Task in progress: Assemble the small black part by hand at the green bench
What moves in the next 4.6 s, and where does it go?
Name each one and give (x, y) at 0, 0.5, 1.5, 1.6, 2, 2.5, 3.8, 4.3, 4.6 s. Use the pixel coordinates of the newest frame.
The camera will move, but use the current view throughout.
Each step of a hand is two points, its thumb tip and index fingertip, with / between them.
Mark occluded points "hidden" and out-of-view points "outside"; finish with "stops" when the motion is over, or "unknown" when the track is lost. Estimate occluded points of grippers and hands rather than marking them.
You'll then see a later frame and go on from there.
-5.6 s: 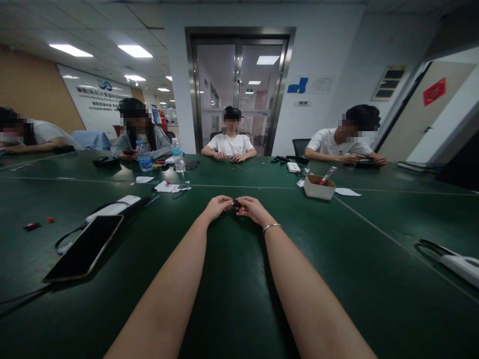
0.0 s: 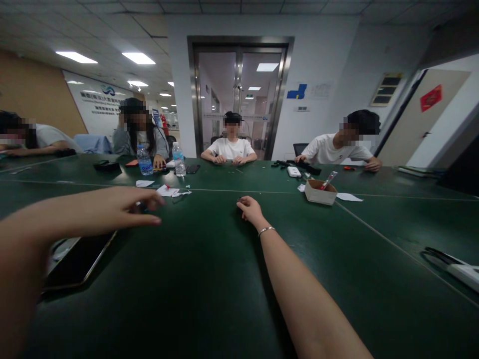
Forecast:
left hand: (157, 198)/(166, 202) (247, 205)/(250, 202) (240, 204)/(238, 204) (239, 203)/(238, 204) (239, 202)/(238, 205) (243, 208)/(241, 206) stops

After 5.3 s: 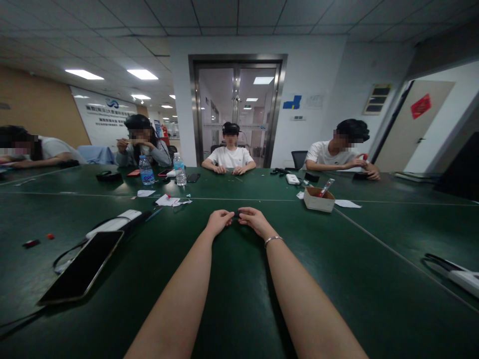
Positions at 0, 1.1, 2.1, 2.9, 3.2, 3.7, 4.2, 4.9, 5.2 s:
left hand: (242, 214)/(241, 219) (244, 217)/(242, 213) (241, 213)/(241, 212) (240, 212)/(240, 212) (240, 212)/(240, 212) (239, 212)/(240, 212) (241, 214)/(239, 210) (240, 211)/(239, 217) (235, 208)/(238, 212)

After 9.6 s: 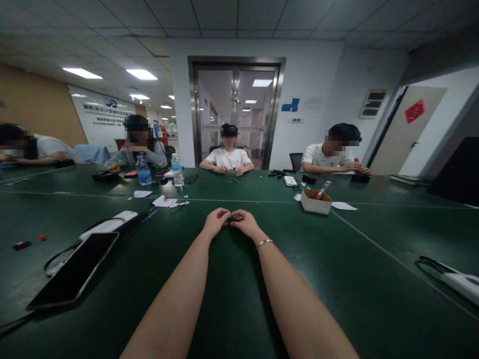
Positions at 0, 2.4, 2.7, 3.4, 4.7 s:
left hand: (239, 215)/(238, 215) (238, 225)/(237, 222) (245, 218)/(244, 217) (243, 218)/(243, 215) (238, 215)/(238, 215)

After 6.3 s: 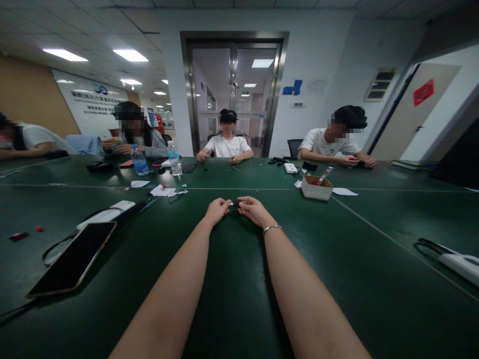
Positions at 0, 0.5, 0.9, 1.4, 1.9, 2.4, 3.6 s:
left hand: (238, 202)/(236, 209) (241, 203)/(238, 201) (238, 201)/(239, 202) (238, 201)/(238, 200) stops

